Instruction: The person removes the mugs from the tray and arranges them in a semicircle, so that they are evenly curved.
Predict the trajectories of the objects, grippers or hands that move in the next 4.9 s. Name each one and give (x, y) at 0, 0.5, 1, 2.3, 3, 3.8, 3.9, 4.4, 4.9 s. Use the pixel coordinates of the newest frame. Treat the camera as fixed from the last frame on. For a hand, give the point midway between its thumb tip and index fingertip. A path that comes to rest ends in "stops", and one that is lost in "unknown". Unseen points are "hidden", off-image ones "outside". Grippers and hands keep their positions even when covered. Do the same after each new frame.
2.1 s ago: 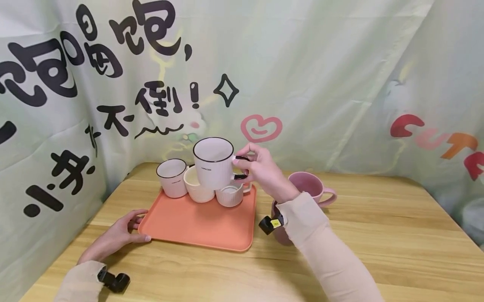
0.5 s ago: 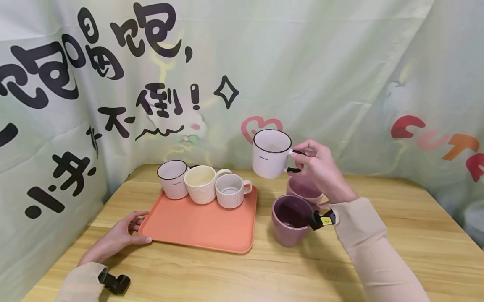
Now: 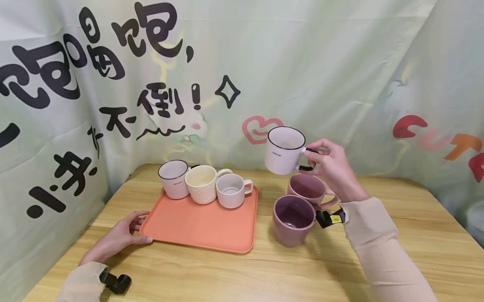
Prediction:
white mug with black rim and handle: (285, 150) (296, 153) (306, 153) (334, 159) (337, 173) (333, 187) stops
right hand: (310, 151) (322, 153) (332, 154) (363, 162) (365, 177) (355, 192) (355, 193) stops

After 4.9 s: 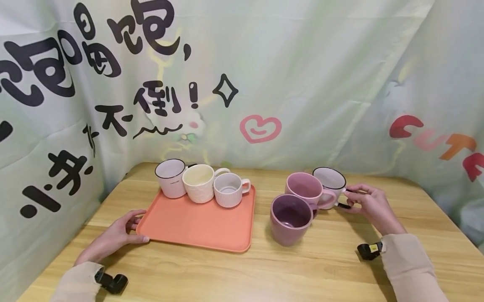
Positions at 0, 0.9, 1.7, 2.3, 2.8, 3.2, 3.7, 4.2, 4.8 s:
right hand: (348, 191) (351, 191) (357, 181) (338, 141) (309, 137) (294, 139) (273, 144) (260, 151) (247, 159)

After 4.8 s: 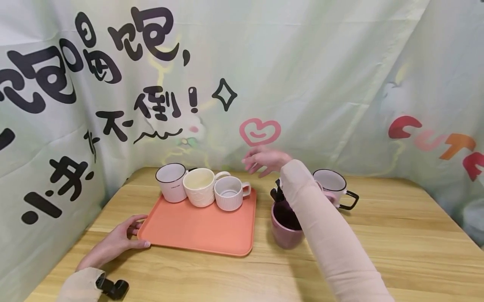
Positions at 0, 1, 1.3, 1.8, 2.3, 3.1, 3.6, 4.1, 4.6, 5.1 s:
short white ribbed mug: (228, 194) (228, 194) (230, 194) (234, 190) (232, 179) (238, 159) (243, 160) (254, 158) (271, 153) (296, 151)
right hand: (247, 162) (237, 179) (241, 186) (240, 179) (236, 167) (252, 151) (263, 152) (277, 154) (296, 150) (323, 150)

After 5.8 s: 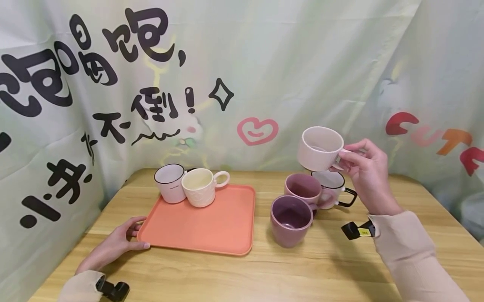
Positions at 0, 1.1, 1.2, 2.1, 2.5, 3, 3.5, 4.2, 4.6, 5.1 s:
short white ribbed mug: (320, 148) (348, 158) (354, 159) (369, 163) (372, 167) (371, 175) (366, 183) (363, 189) (357, 190) (357, 190)
right hand: (348, 150) (381, 164) (383, 165) (397, 171) (396, 176) (396, 184) (390, 193) (383, 201) (377, 204) (377, 205)

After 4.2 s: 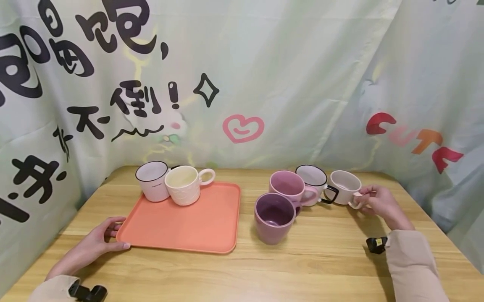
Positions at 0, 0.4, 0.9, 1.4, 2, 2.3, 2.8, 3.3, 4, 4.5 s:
right hand: (362, 198) (357, 201) (357, 202) (363, 185) (342, 157) (325, 150) (303, 143) (283, 141) (258, 141) (243, 145)

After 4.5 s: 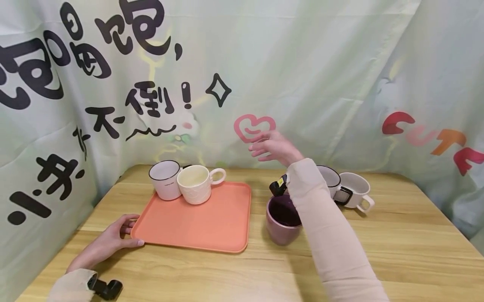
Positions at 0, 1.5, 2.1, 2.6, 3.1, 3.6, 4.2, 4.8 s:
cream textured mug: (195, 185) (195, 185) (195, 185) (196, 183) (196, 183) (198, 182) (199, 174) (204, 166)
right hand: (254, 145) (226, 148) (225, 156) (218, 172) (212, 185) (216, 182) (219, 174) (226, 167)

